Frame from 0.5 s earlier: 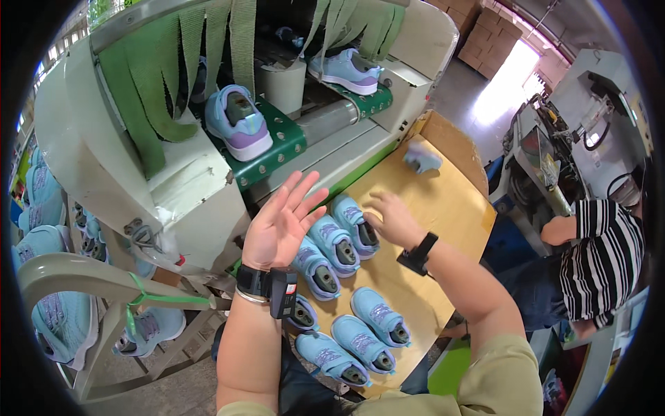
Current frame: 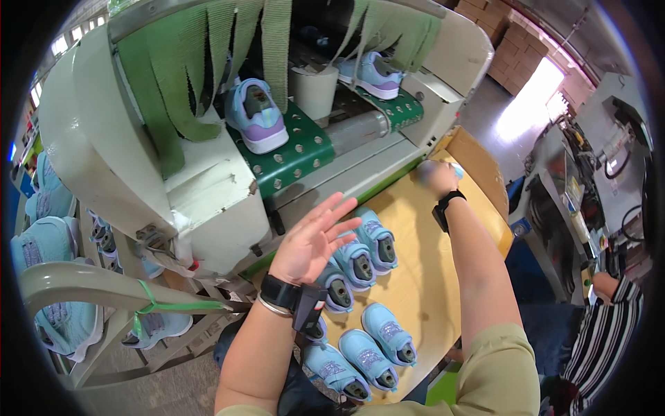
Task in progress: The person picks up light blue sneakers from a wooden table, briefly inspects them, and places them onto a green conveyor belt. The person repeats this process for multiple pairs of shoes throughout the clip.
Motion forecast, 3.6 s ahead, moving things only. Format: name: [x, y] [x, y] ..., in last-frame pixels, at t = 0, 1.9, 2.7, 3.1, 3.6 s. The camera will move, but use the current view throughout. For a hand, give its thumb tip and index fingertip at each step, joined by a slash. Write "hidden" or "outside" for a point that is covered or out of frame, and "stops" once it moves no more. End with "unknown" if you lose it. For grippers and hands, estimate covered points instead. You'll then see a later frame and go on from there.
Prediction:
light blue sneaker with purple laces: [441, 173] [418, 319] stops
left hand: [325, 210]/[341, 196] [361, 262]/[355, 238] stops
right hand: [428, 174]/[432, 164] [412, 328]/[425, 307] stops

